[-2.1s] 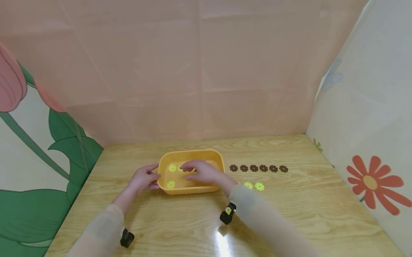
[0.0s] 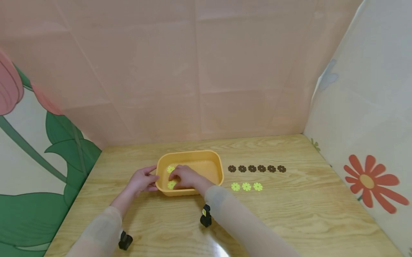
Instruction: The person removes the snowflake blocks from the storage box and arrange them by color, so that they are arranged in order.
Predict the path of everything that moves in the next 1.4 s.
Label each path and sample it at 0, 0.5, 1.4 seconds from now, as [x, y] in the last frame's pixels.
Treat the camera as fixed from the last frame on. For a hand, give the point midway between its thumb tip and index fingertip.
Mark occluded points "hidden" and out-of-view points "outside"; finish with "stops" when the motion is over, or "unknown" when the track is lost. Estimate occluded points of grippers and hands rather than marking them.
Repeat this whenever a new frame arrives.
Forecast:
yellow snowflake block: [172, 184] [172, 184] [190, 172]
right hand: [179, 185] [180, 185] [197, 172]

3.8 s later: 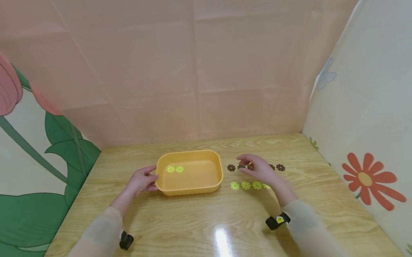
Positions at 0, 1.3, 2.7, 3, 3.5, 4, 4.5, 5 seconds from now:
yellow snowflake block: [180, 169] [180, 169] [182, 176] [182, 176] [181, 175] [188, 167] [224, 164] [271, 175]
right hand: [246, 165] [187, 169] [188, 176] [189, 177] [188, 176] [194, 168] [231, 165] [278, 175]

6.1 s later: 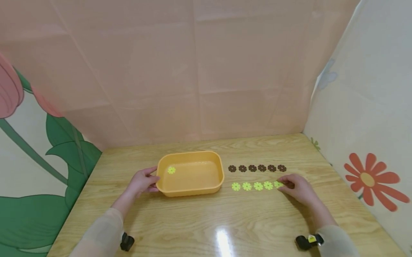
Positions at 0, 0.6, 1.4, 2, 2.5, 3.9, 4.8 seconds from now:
yellow snowflake block: [171, 170] [171, 170] [171, 170] [171, 170] [171, 170] [173, 178] [176, 181]
right hand: [286, 184] [283, 175] [221, 168] [189, 172] [179, 172] [181, 180] [183, 182]

